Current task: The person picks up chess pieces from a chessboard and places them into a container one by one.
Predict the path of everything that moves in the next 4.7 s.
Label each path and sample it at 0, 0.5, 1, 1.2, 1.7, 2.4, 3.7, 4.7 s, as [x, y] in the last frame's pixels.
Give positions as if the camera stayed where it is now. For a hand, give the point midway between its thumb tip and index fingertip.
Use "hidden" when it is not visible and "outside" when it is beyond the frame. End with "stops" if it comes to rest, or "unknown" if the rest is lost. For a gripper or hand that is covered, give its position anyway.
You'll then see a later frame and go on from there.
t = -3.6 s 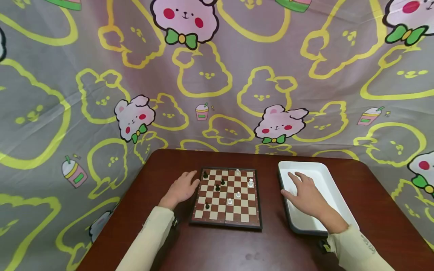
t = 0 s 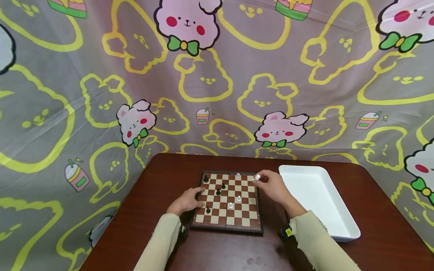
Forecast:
tall white chess piece: [258, 177] [284, 170] [298, 174] [298, 175] [289, 188] stops
white chess pawn: [239, 199] [239, 199] [239, 199] [239, 199] [239, 199] [239, 199] [239, 198] [251, 188]
right hand: [254, 181] [282, 174] [294, 178] [294, 179] [294, 178] [273, 182] [237, 200] [249, 190]

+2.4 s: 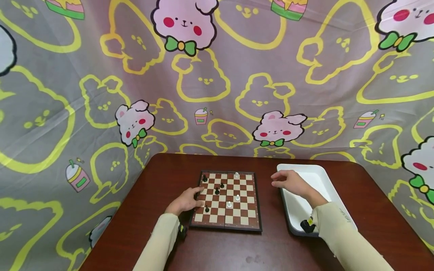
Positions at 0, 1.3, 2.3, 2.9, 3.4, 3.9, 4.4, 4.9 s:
white chess pawn: [237, 198] [238, 197] [250, 187] [286, 172] [305, 172] [306, 176] [293, 189] [293, 189]
right hand: [271, 181] [235, 199] [248, 189] [283, 175] [303, 175] [304, 179] [300, 179] [273, 186]

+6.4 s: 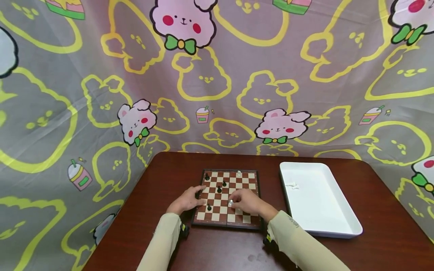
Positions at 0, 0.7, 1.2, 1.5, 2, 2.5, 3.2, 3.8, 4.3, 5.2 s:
white chess pawn: [231, 202] [237, 201] [257, 189] [273, 183] [297, 184] [304, 188] [290, 202] stops
right hand: [229, 203] [234, 203] [255, 191] [271, 185] [295, 186] [303, 190] [300, 189] [275, 184] [254, 177] [245, 177]

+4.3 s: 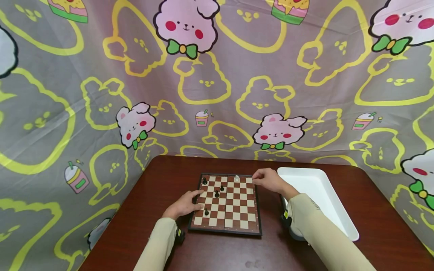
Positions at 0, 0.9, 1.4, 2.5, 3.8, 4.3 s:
white chess piece: [237, 178] [237, 178] [237, 178] [235, 178] [262, 174] [288, 179]
right hand: [252, 181] [243, 181] [238, 178] [234, 181] [260, 177] [287, 182]

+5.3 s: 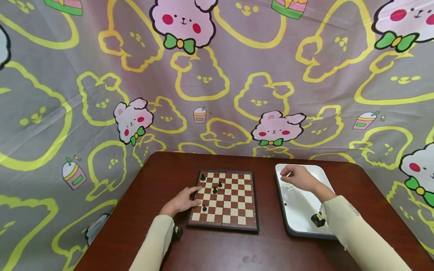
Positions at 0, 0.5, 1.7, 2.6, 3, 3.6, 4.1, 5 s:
black chess pawn: [220, 184] [220, 184] [220, 184] [228, 182] [255, 173] [293, 174] [300, 181] [297, 187]
right hand: [281, 178] [249, 179] [219, 183] [227, 184] [253, 175] [293, 175] [300, 181] [273, 181]

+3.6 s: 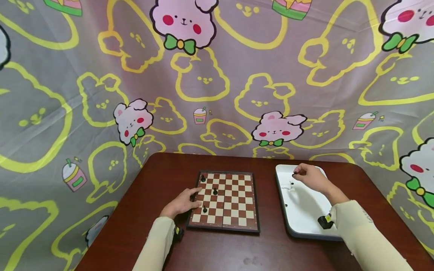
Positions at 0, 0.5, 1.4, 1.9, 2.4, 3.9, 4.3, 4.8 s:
black chess pawn: [294, 175] [300, 181] [298, 187] [297, 191] stops
black chess piece: [215, 191] [215, 191] [215, 191] [215, 191] [215, 191] [215, 191] [222, 190] [252, 179]
right hand: [294, 176] [301, 181] [274, 181] [243, 188] [225, 191] [213, 195] [220, 192] [249, 183]

